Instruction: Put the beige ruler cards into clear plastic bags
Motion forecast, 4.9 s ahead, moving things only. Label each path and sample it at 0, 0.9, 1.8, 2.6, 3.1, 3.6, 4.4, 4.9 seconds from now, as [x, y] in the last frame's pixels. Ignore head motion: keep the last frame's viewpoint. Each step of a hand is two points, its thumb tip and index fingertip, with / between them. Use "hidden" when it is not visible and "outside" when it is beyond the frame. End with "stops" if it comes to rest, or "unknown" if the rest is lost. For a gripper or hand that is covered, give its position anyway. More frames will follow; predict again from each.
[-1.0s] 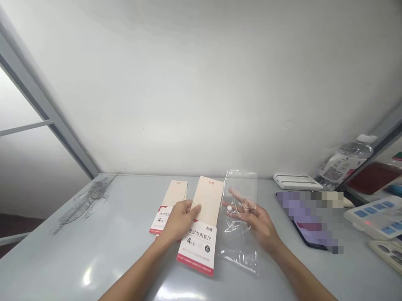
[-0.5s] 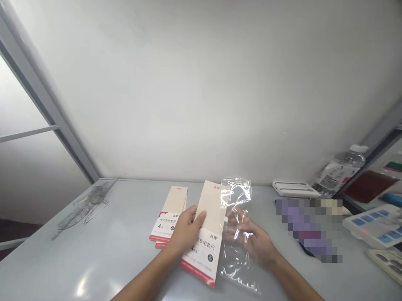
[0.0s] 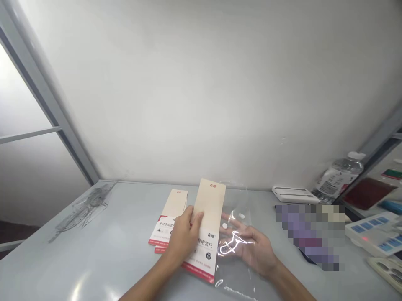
beige ruler card with red edge: [205, 230] [205, 228] [210, 242] [209, 241] [215, 248] stops
clear plastic bag with snap: [236, 241] [233, 235] [230, 243] [225, 246] [224, 252] [220, 255] [217, 251] [219, 251]
left hand: [201, 212]/[196, 224] [201, 212]/[195, 224] [201, 227]/[203, 238] [203, 227]/[205, 231] [206, 227]/[207, 237] unknown
right hand: [239, 232]/[221, 216] [234, 228]/[217, 225] [224, 234]/[212, 243] [230, 229]/[224, 229] [229, 232]/[220, 229] [229, 238]/[218, 231] [224, 239]/[215, 233] [222, 254]/[213, 240]

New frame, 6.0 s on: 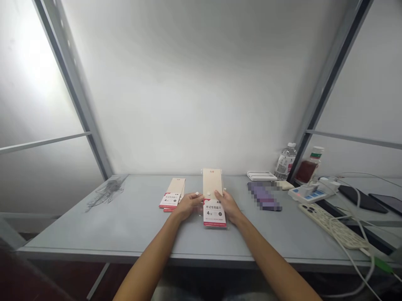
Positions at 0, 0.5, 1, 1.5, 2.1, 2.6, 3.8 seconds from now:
beige ruler card with red edge: [213, 197] [213, 199] [208, 205] [202, 195] [204, 207] stops
beige ruler card with red edge: [173, 192] [173, 192] [173, 192] [173, 192] [175, 192] [171, 186] [200, 192]
clear plastic bag with snap: [212, 197] [211, 200] [208, 205] [202, 195] [204, 207] stops
clear plastic bag with snap: [231, 193] [231, 193] [231, 193] [231, 193] [231, 193] [234, 195] [218, 190]
left hand: [205, 197]/[207, 199] [200, 192]/[204, 195] [204, 198]/[205, 204] [198, 190]/[198, 198] [182, 193]/[172, 189] [179, 194]/[167, 190] [196, 193]/[194, 188]
right hand: [215, 191]/[212, 191] [213, 194]/[211, 196] [210, 201]/[207, 205] [209, 202]/[207, 202] [227, 195]/[234, 193] [234, 196]/[237, 195] [223, 189]/[223, 179]

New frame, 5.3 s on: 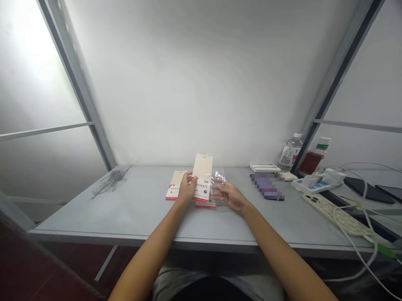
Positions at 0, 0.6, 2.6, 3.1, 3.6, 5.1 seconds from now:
beige ruler card with red edge: [202, 177] [206, 182] [206, 182] [209, 184] [209, 186] [206, 186]
left hand: [197, 177]/[196, 174] [200, 178]/[200, 183] [203, 180]/[208, 182] [199, 176]/[207, 183] [201, 177]/[207, 182] [199, 178]/[202, 178]
right hand: [216, 186]/[213, 180] [215, 187]/[211, 184] [212, 189]/[207, 190] [213, 190]/[207, 191] unknown

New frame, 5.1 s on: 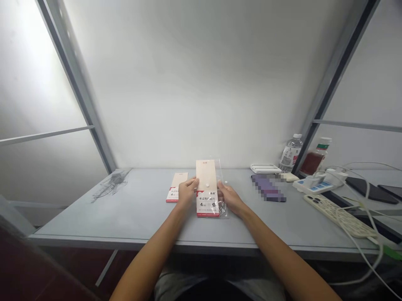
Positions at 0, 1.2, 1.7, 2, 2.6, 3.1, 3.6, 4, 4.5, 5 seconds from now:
beige ruler card with red edge: [207, 188] [215, 192] [216, 190] [214, 192] stops
left hand: [200, 179]/[203, 179] [207, 185]/[208, 179] [205, 183]/[207, 186] [209, 189]/[207, 194] [210, 188]/[207, 193] [208, 189]/[206, 194] [206, 186]/[205, 193] [205, 184]/[204, 193] [208, 185]/[207, 192] [208, 186]/[206, 193]
right hand: [218, 181]/[209, 189] [218, 183]/[210, 187] [216, 186]/[212, 188] [214, 189]/[211, 191] [213, 191]/[208, 192] [212, 193]/[207, 191] [211, 193]/[206, 191] [210, 195]/[205, 192] [211, 192]/[207, 191] [212, 191]/[209, 191]

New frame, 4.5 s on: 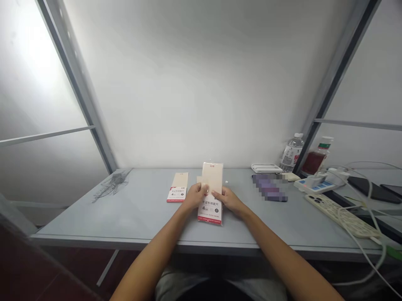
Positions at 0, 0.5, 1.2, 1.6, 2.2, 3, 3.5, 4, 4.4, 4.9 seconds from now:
beige ruler card with red edge: [211, 192] [212, 192] [215, 201] stops
beige ruler card with red edge: [178, 187] [178, 187] [178, 187] [179, 188] [205, 183] [201, 182] [201, 177] [200, 175] [199, 174] [197, 172]
clear plastic bag with snap: [211, 192] [212, 192] [215, 201] stops
clear plastic bag with snap: [234, 186] [234, 186] [234, 186] [234, 186] [228, 175] [218, 181] [219, 175] stops
left hand: [209, 185]/[208, 192] [209, 185]/[206, 193] [190, 184]/[183, 182] [186, 192]/[174, 188] [204, 185]/[203, 177] [199, 184]/[199, 177] [199, 179]/[197, 172] unknown
right hand: [212, 192]/[207, 191] [213, 191]/[209, 191] [219, 187]/[219, 190] [228, 189]/[240, 188] [229, 180]/[228, 171] [223, 182]/[221, 172] [225, 181]/[222, 170] [222, 183]/[217, 173] [219, 185]/[214, 176] [218, 186]/[212, 178]

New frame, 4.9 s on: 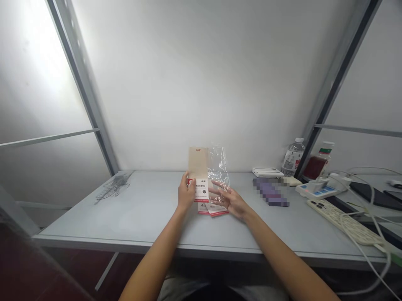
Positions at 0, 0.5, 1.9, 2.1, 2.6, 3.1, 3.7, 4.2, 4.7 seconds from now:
beige ruler card with red edge: [199, 175] [201, 176] [205, 179] [206, 179] [208, 182] [214, 186] [218, 190] stops
clear plastic bag with snap: [218, 176] [219, 176] [223, 182] [223, 183] [223, 186] [221, 189] [218, 191] stops
left hand: [195, 180]/[192, 171] [197, 180]/[195, 173] [199, 183]/[199, 175] [199, 183]/[199, 175] [203, 184]/[202, 176] [207, 185]/[208, 175] [212, 192]/[214, 193] [209, 188]/[213, 191] [213, 190]/[212, 197]
right hand: [219, 189]/[213, 182] [216, 191]/[210, 187] [223, 183]/[219, 182] [222, 183]/[218, 183] [220, 185]/[215, 184] [219, 186]/[213, 189] [221, 186]/[216, 189] [219, 188]/[215, 190] [217, 192]/[213, 195]

